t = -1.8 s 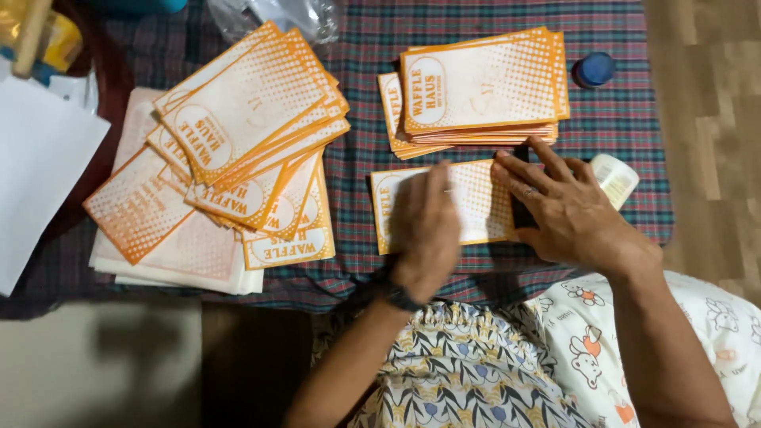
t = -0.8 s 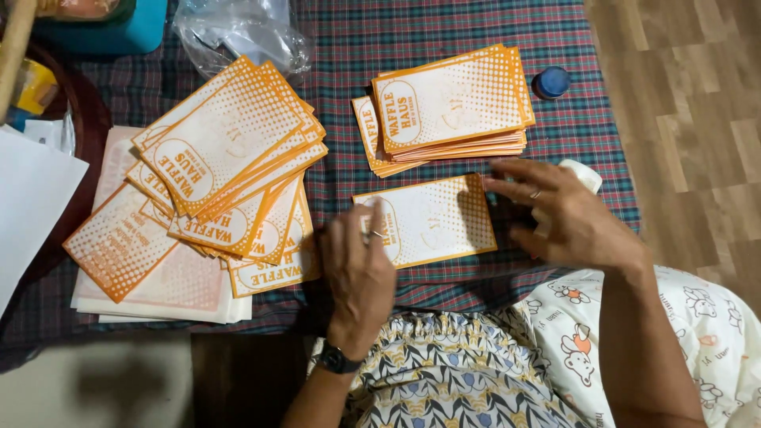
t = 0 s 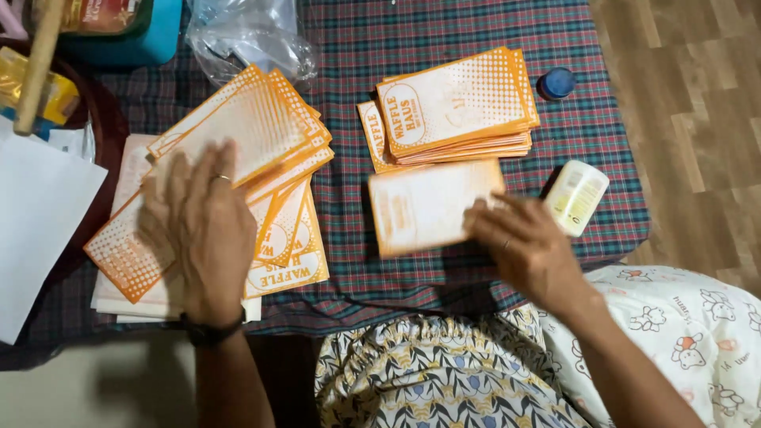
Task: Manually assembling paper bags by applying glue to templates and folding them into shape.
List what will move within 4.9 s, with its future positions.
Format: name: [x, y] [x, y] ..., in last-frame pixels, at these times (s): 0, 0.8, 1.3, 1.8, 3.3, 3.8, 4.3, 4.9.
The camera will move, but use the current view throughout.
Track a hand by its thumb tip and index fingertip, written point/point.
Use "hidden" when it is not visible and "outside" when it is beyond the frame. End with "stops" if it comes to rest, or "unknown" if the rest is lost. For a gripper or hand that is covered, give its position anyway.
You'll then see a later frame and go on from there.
white glue bottle with red nozzle: [574, 200] [574, 200] [577, 204] [584, 191] [565, 228] [441, 262] [578, 201] [579, 201]
orange and white Waffle Haus paper bag: [228, 145] [236, 159] stops
orange and white Waffle Haus paper bag: [436, 206] [440, 220] [438, 222] [436, 222] [430, 211] [427, 213] [427, 215] [432, 223]
left hand: [230, 194]/[231, 146] [434, 267]/[428, 239] [435, 234]/[425, 215] [467, 228]/[459, 190] [473, 242]/[453, 181] [441, 185]/[447, 211] [467, 267]/[465, 245] [413, 275]/[410, 267]
right hand: [476, 240]/[467, 221] [564, 210]/[546, 187] [563, 203]/[575, 191] [585, 207]/[621, 188] [568, 245]/[584, 238] [439, 273]/[458, 245] [595, 201]/[616, 159] [564, 204]/[566, 214]

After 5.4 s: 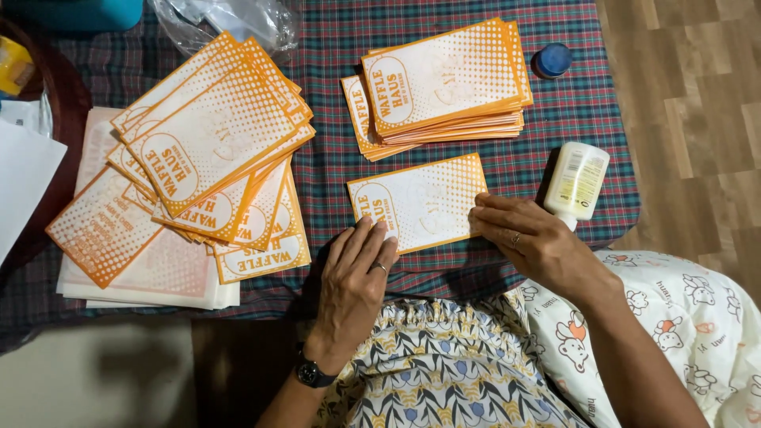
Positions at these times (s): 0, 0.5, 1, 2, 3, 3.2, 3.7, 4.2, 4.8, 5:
left hand: [397, 255]/[393, 244] [396, 253]/[389, 234] [396, 254]/[394, 240] [387, 252]/[385, 239] [387, 254]/[385, 242] [388, 251]/[384, 243] [474, 205]/[467, 183] [360, 204]/[341, 175] [466, 247]/[421, 176] [466, 251]/[420, 176]
right hand: [489, 226]/[472, 224] [485, 234]/[467, 227] [484, 232]/[467, 229] [487, 232]/[475, 227] [490, 227]/[477, 191] [494, 230]/[473, 163] [498, 225]/[472, 164] [495, 225]/[473, 164] [492, 217]/[468, 163] [455, 238]/[442, 168]

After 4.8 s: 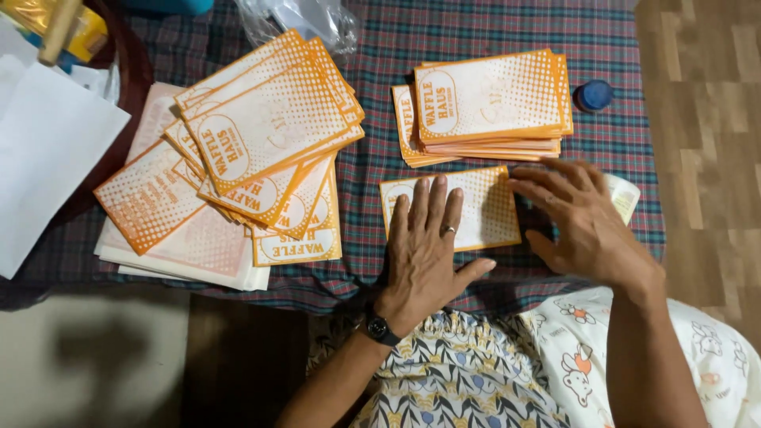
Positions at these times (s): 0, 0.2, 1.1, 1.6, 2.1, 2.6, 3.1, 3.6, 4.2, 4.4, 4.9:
white glue bottle with red nozzle: [618, 201] [618, 201] [618, 201] [618, 201] [618, 201] [618, 201] [618, 201] [625, 204] [581, 193] [576, 171] [592, 232]
orange and white Waffle Haus paper bag: [451, 210] [450, 207] [458, 264] [265, 105] [267, 114] stops
orange and white Waffle Haus paper bag: [489, 96] [489, 96] [492, 96] [457, 211] [454, 212] [454, 216] [453, 218] [442, 213] [445, 208] stops
left hand: [494, 259]/[459, 185] [495, 263]/[459, 185] [438, 281]/[474, 256] [291, 139]/[277, 107] [447, 266]/[440, 231] [428, 224]/[432, 220] [481, 237]/[488, 228] [492, 239]/[463, 208] [493, 248]/[483, 175] stops
right hand: [523, 233]/[507, 178] [484, 249]/[480, 180] [527, 146]/[506, 98] [477, 246]/[464, 234] [547, 244]/[521, 213] [549, 240]/[517, 241] [558, 231]/[544, 201] [611, 216]/[623, 186] [564, 208]/[595, 198] [556, 181]/[592, 168] [577, 249]/[599, 232]

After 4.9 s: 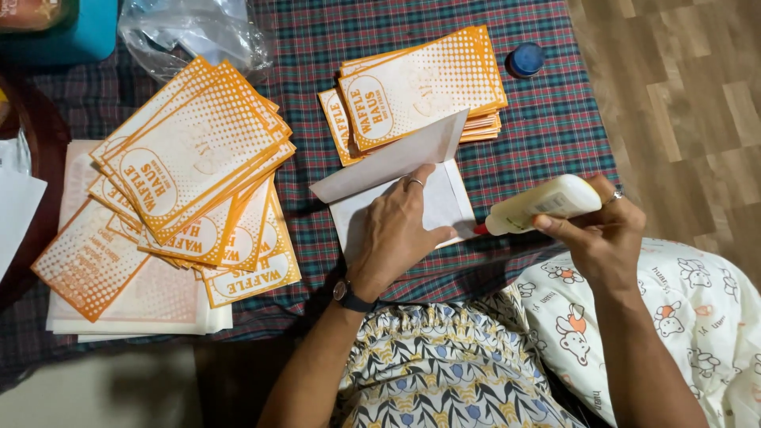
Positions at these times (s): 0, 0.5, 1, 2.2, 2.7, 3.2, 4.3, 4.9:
white glue bottle with red nozzle: [541, 206] [449, 241] [453, 222] [542, 171] stops
left hand: [452, 233]/[428, 167] [426, 187]/[427, 177] [422, 191]/[427, 183] [386, 261]/[380, 243] [380, 266]/[378, 247] [380, 267]/[378, 249] [345, 220]/[326, 192] [391, 241]/[312, 189]
right hand: [535, 223]/[555, 201] [445, 256]/[466, 229] [457, 236]/[474, 211] [466, 236]/[447, 232] [464, 237]/[447, 233] [462, 225]/[452, 213] [474, 230]/[438, 169] [458, 207]/[449, 169]

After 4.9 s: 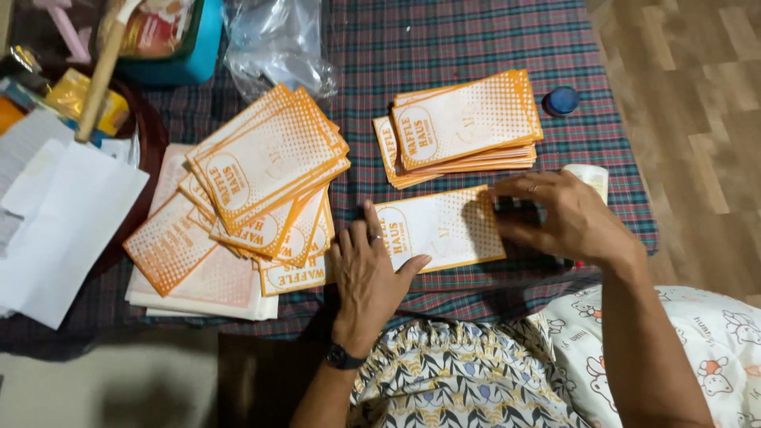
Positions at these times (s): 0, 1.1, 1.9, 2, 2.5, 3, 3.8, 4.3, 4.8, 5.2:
white glue bottle with red nozzle: [587, 189] [587, 189] [587, 189] [587, 189] [587, 189] [587, 189] [587, 189] [587, 189] [567, 204] [553, 219]
orange and white Waffle Haus paper bag: [436, 229] [263, 155] [268, 162] stops
orange and white Waffle Haus paper bag: [465, 120] [445, 237] [452, 233] [453, 232] [452, 232] [450, 232] [442, 235] [441, 240] [437, 227] [435, 228]
left hand: [430, 256]/[366, 202] [269, 183]/[265, 149] [445, 263]/[442, 256] [462, 283]/[445, 254] [442, 287]/[436, 265] [437, 283]/[436, 263] [418, 224]/[416, 220] [464, 244]/[460, 248] [486, 256]/[458, 199] [493, 269]/[457, 199]
right hand: [497, 228]/[490, 193] [487, 268]/[476, 253] [552, 246]/[534, 226] [550, 245]/[533, 233] [549, 244]/[529, 232] [557, 246]/[530, 234] [501, 255]/[459, 246] [577, 215]/[625, 175] [561, 223]/[584, 200] [548, 240]/[571, 217]

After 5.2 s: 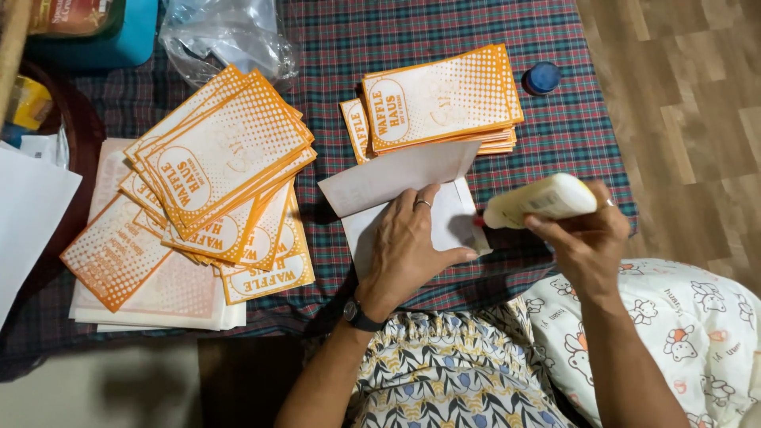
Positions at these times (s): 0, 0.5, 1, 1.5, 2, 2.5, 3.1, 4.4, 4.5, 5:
white glue bottle with red nozzle: [537, 203] [527, 182] [580, 226] [526, 239] [411, 270] [582, 190] [569, 194] stops
orange and white Waffle Haus paper bag: [413, 216] [412, 217] [412, 220] [407, 220] [408, 218] [406, 235] stops
left hand: [475, 257]/[436, 183] [474, 264]/[434, 183] [471, 263]/[436, 182] [426, 259]/[435, 212] [420, 221]/[430, 208] [448, 289]/[438, 307] [391, 288]/[392, 276] [381, 281]/[382, 273] [403, 277]/[395, 265] [388, 237]/[375, 194]
right hand: [532, 224]/[555, 199] [518, 202]/[547, 182] [578, 246]/[608, 220] [523, 259]/[546, 234] [405, 288]/[417, 256] [583, 190]/[588, 169] [533, 215]/[544, 215] [476, 256]/[451, 191] [479, 254]/[449, 191] [474, 260]/[451, 189]

